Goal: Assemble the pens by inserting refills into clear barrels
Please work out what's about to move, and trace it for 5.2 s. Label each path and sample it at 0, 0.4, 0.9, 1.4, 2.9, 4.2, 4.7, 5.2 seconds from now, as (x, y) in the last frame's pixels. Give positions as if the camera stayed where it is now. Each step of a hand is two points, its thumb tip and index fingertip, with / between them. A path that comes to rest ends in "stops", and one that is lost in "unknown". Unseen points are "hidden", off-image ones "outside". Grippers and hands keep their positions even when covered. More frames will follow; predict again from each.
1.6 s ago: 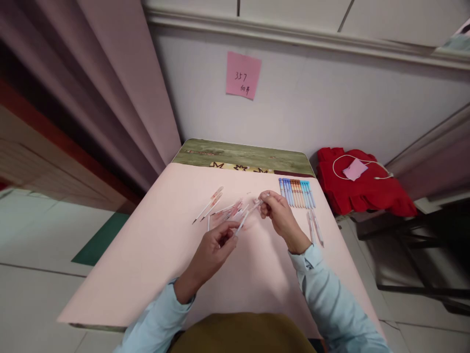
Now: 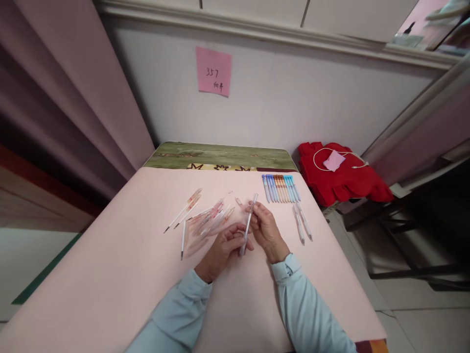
clear grey pen barrel: (253, 204) (255, 206) (253, 208) (243, 211) (240, 223) (226, 228) (214, 212) (212, 214)
white refill with grey grip: (247, 231) (240, 230) (230, 223) (221, 221) (225, 225) (216, 221) (200, 215) (202, 216)
left hand: (248, 241)/(251, 236) (243, 238)/(244, 234) (234, 228)/(234, 226) (236, 224)/(234, 222) (239, 233)/(237, 243) (227, 228)/(231, 229) (214, 214)/(215, 215) (215, 215)/(218, 216)
right hand: (254, 206)/(252, 204) (256, 205)/(256, 203) (251, 210)/(251, 204) (247, 210)/(246, 206) (244, 212)/(241, 215) (235, 189)/(233, 191) (224, 210)/(224, 208) (220, 217)/(220, 214)

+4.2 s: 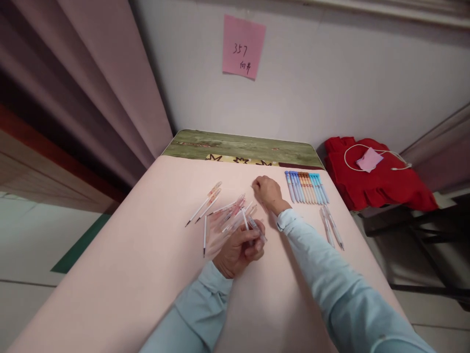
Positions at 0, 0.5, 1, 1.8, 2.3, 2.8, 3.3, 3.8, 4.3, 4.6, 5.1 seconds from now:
clear grey pen barrel: (256, 229) (242, 210) (241, 213) (263, 208) (267, 204) (265, 204) (262, 208) (259, 211) (261, 210) (263, 210) (259, 210)
white refill with grey grip: (245, 222) (227, 213) (229, 214) (249, 218) (264, 228) (263, 225) (258, 225) stops
left hand: (259, 231)/(261, 231) (242, 213)/(243, 214) (244, 214)/(246, 215) (259, 219)/(264, 225) (266, 227)/(270, 239) (266, 225)/(272, 234) (257, 216)/(267, 226) (255, 218)/(264, 229) (260, 227)/(263, 226) (262, 227)/(264, 224) (261, 221)/(262, 222)
right hand: (258, 185)/(255, 187) (257, 211)/(256, 208) (251, 218)/(251, 214) (263, 200)/(260, 202) (270, 194)/(268, 199) (266, 205)/(260, 204) (262, 208)/(262, 216) (259, 212)/(263, 222) (262, 208)/(262, 216) (264, 206)/(264, 215) (258, 208)/(261, 219)

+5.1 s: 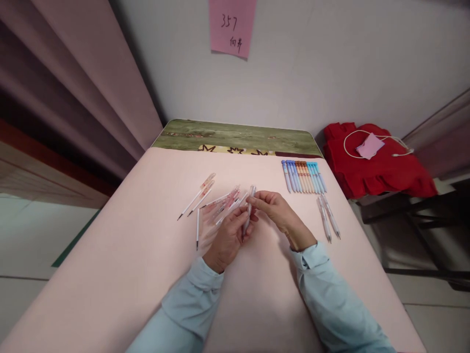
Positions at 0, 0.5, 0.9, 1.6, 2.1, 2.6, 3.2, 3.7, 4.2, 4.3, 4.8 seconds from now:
clear grey pen barrel: (250, 202) (246, 203) (250, 199) (251, 203) (251, 213) (250, 212) (255, 207) (254, 208) (254, 201) (270, 210) (327, 212)
left hand: (252, 213)/(254, 214) (246, 207)/(252, 221) (254, 213)/(254, 214) (252, 212)/(253, 216) (251, 211)/(257, 220) (250, 211)/(256, 225) (253, 215)/(263, 222) (256, 218)/(261, 223) (265, 221)/(267, 227) (274, 232)/(273, 233) (240, 294)/(244, 287)
right hand: (249, 200)/(253, 210) (246, 204)/(246, 209) (244, 206)/(252, 210) (247, 206)/(255, 208) (248, 204)/(252, 211) (254, 201)/(247, 201) (256, 200)/(244, 197) (253, 209)/(245, 208) (254, 208)/(257, 209) (274, 210)/(275, 212) (325, 217)/(334, 214)

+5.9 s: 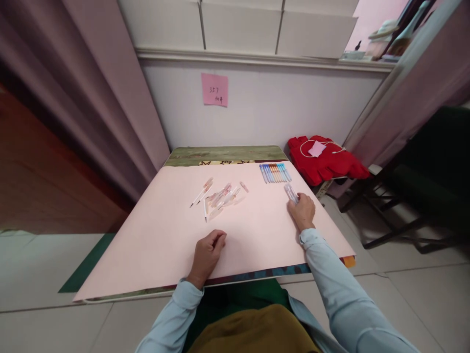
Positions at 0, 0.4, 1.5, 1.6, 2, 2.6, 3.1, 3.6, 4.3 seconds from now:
left hand: (225, 236)/(227, 238) (226, 236)/(227, 237) (227, 239)/(229, 241) (228, 239)/(230, 241) (230, 242)/(231, 246) (229, 241)/(231, 243) (227, 239)/(228, 242) (221, 218)/(202, 194) (221, 201)/(212, 192)
right hand: (293, 200)/(299, 195) (290, 198)/(298, 194) (298, 195)/(300, 198) (298, 196)/(300, 198) (298, 197)/(300, 199) (298, 198)/(300, 198) (299, 196)/(303, 195) (257, 199)/(260, 187) (241, 190)/(239, 182)

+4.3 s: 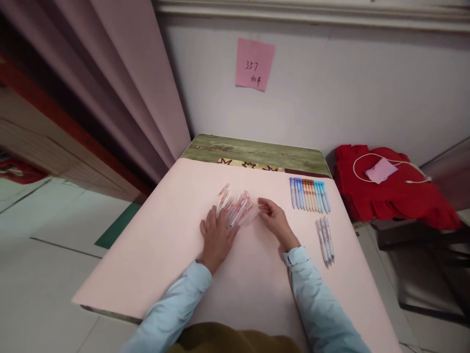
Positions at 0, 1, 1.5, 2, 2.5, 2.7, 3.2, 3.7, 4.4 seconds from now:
clear peach pen barrel: hidden (240, 215) (237, 219) (244, 214) (222, 226) (202, 214) (196, 213) (200, 216) (204, 223)
pile of clear barrels and refills: (236, 209) (228, 225) (223, 231) stops
left hand: (233, 224)/(224, 208) (215, 202)/(218, 196) (190, 215)/(193, 210) (209, 224)/(212, 221) (221, 226)/(222, 224) (204, 217)/(207, 215) (197, 215)/(201, 211) (205, 220)/(206, 217) (212, 227)/(215, 221)
right hand: (260, 213)/(259, 200) (248, 213)/(242, 207) (246, 219)/(244, 218) (252, 215)/(253, 211) (238, 222)/(239, 214) (238, 221)/(240, 224) stops

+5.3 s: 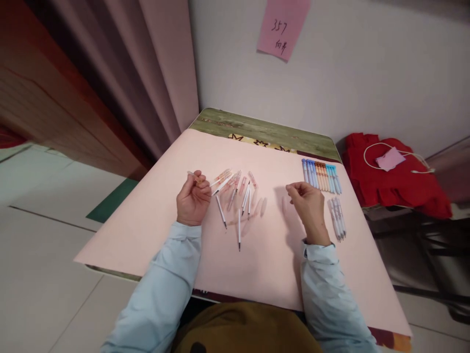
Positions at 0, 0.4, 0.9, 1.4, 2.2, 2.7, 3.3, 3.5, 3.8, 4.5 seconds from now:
clear peach pen barrel: (196, 178) (212, 184) (215, 180) (219, 157) (223, 163) (229, 168) (215, 164) (217, 165) (220, 165) (212, 162)
white pen refill: (239, 229) (239, 229) (241, 230) (248, 158) (245, 163) (243, 169) (223, 163) (227, 165) (231, 167) (227, 163)
translucent pink pen grip: (284, 204) (284, 204) (284, 204) (284, 204) (284, 204) (284, 204) (284, 204) (281, 193) (275, 171) (265, 177)
left hand: (194, 172)/(201, 174) (209, 176)/(215, 183) (217, 180)/(221, 182) (223, 162)/(224, 158) (227, 163)/(228, 161) (236, 168)/(237, 168) (212, 165)/(216, 161) (216, 166)/(220, 162) (219, 165)/(223, 162) (217, 164)/(218, 162)
right hand: (287, 188)/(286, 193) (267, 202)/(270, 209) (244, 218)/(246, 224) (251, 165)/(250, 166) (253, 164)/(255, 166) (242, 167)/(248, 171) (282, 197)/(293, 203) (279, 194)/(283, 198) (274, 176)/(273, 181) (269, 183)/(270, 187)

